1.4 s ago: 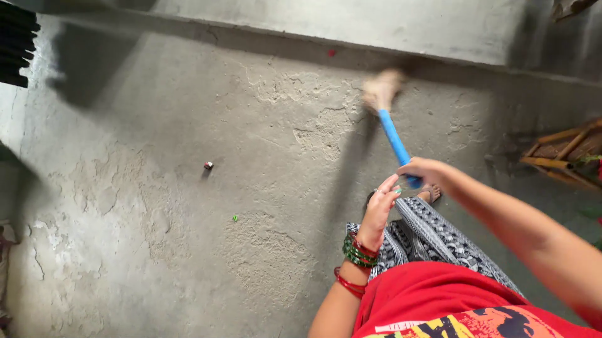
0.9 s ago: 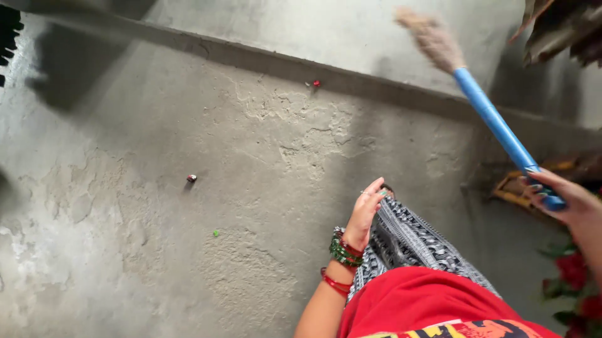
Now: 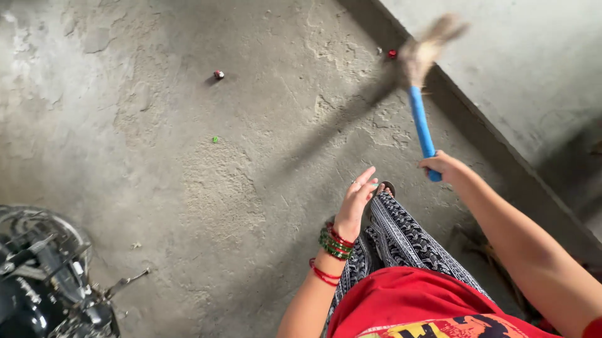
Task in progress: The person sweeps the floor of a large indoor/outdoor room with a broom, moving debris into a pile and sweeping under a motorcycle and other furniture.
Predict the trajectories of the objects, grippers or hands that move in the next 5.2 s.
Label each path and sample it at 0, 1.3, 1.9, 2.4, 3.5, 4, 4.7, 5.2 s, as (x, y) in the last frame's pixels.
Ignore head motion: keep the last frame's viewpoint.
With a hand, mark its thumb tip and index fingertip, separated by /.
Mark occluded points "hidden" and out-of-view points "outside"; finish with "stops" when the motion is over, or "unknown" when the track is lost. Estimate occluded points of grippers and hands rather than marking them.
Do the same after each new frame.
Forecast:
grass broom with blue handle: (416, 99) (351, 132) (432, 148) (356, 36) (363, 57) (326, 57) (364, 2) (253, 11)
small red scrap: (392, 54) (392, 54) (392, 54) outside hidden outside stops
left hand: (373, 187)/(375, 171) (349, 217)/(355, 201) (313, 177)/(319, 163) (315, 119)/(325, 108) (304, 138)/(310, 124) (291, 97)/(296, 87) (276, 37)/(284, 30) (249, 1)/outside
right hand: (419, 163)/(428, 159) (433, 200)/(425, 200) (411, 128)/(410, 134) (420, 83)/(411, 89) (429, 101)/(420, 107) (323, 88)/(327, 91) (386, 34)/(381, 46) (312, 22)/(314, 26)

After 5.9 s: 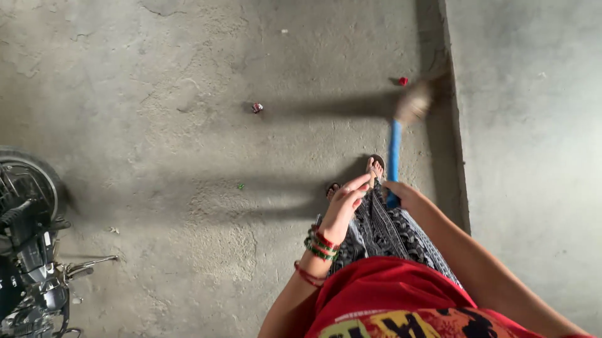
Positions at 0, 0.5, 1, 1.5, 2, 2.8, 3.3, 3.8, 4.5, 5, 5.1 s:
grass broom with blue handle: (397, 130) (436, 110) (377, 90) (419, 196) (394, 99) (415, 99) (379, 21) (393, 9) outside outside outside
left hand: (361, 191)/(369, 177) (368, 171)/(375, 155) (354, 164)/(362, 149) (346, 152)/(362, 142) (305, 143)/(316, 129) (313, 114)/(324, 100) (342, 71)/(354, 59) (324, 10)/outside outside outside outside
right hand: (385, 182)/(388, 186) (465, 194)/(453, 195) (393, 143)/(395, 146) (425, 265)/(417, 264) (392, 80)/(394, 87) (385, 114)/(387, 120) (433, 100)/(422, 101) (368, 60)/(369, 64) outside outside outside

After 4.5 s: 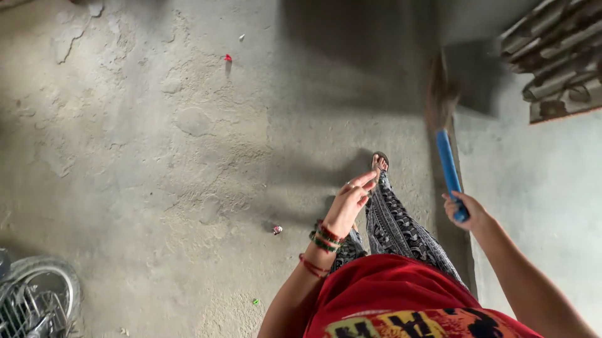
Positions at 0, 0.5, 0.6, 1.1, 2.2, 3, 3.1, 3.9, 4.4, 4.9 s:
grass broom with blue handle: (442, 137) (377, 99) (393, 95) (403, 94) (346, 49) outside outside outside outside outside
left hand: (366, 191)/(373, 175) (389, 134)/(398, 118) (391, 127)/(400, 111) (383, 134)/(385, 118) (346, 32)/(347, 17) outside outside outside outside outside
right hand: (447, 189)/(439, 193) (457, 158)/(447, 160) (480, 165)/(467, 165) (404, 152)/(406, 156) (395, 94)/(398, 96) (383, 39)/(386, 43) (386, 36)/(390, 39) outside outside outside

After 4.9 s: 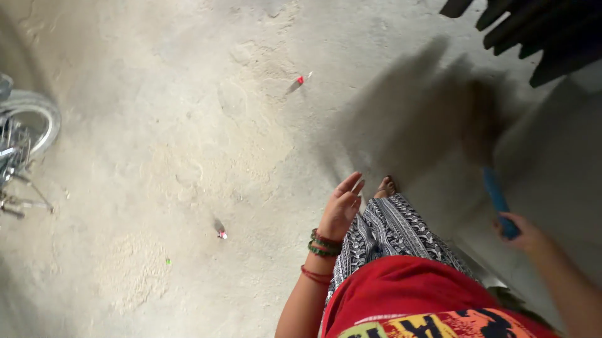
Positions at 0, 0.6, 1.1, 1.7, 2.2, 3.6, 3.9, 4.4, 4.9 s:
grass broom with blue handle: (489, 174) (375, 101) (507, 121) (354, 38) outside outside outside outside outside
left hand: (354, 197)/(358, 174) (377, 170)/(382, 147) (376, 141)/(382, 124) (336, 51)/(339, 37) outside outside outside outside (342, 32)/(325, 29)
right hand: (492, 217)/(483, 206) (437, 157)/(438, 163) (473, 159)/(466, 164) (391, 90)/(393, 92) (458, 50)/(457, 53) outside outside outside (369, 9)/(373, 8)

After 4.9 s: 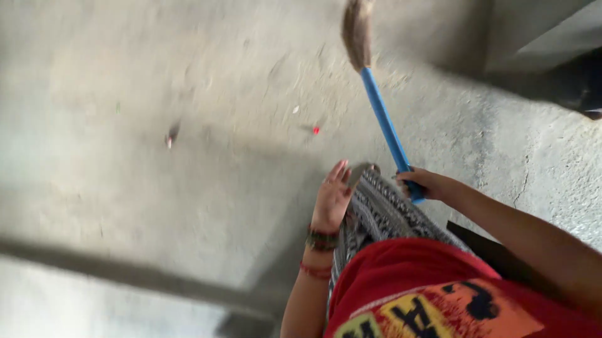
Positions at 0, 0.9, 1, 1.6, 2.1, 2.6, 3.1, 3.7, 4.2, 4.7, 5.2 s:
grass broom with blue handle: (370, 83) (367, 168) (378, 136) (343, 218) (424, 158) (391, 129) (363, 283) (357, 127) (277, 266) (293, 156) (218, 224)
left hand: (345, 182)/(344, 162) (364, 257)/(349, 236) (369, 255)/(355, 234) (384, 242)/(365, 223) (399, 254)/(380, 235) (400, 284)/(380, 264) (379, 313)/(359, 294) (336, 292)/(319, 274) (304, 285)/(289, 269) (262, 295)/(252, 278) (236, 308)/(227, 291)
right hand: (401, 174)/(403, 176) (411, 149)/(417, 156) (415, 127)/(420, 136) (438, 213)/(439, 212) (495, 137)/(496, 141) (455, 193)/(460, 195) (414, 241)/(422, 242) (365, 182)/(372, 181) (327, 239)/(331, 236) (311, 153)/(316, 158) (288, 230)/(291, 229)

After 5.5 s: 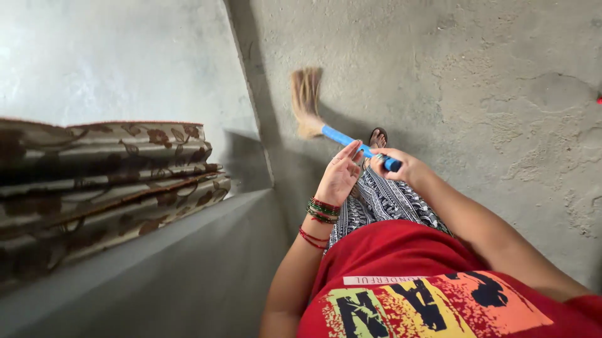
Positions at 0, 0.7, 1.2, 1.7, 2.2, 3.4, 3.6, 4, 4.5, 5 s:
grass broom with blue handle: (329, 132) (534, 38) (317, 43) (487, 16) outside outside outside outside outside outside
left hand: (352, 160)/(356, 142) (352, 81)/(360, 72) (329, 37)/(337, 24) (292, 14)/(302, 8) outside outside outside outside outside outside
right hand: (378, 149)/(379, 155) (443, 106)/(443, 115) (363, 79)/(362, 85) (471, 30)/(469, 41) (355, 34)/(358, 40) outside outside outside outside outside

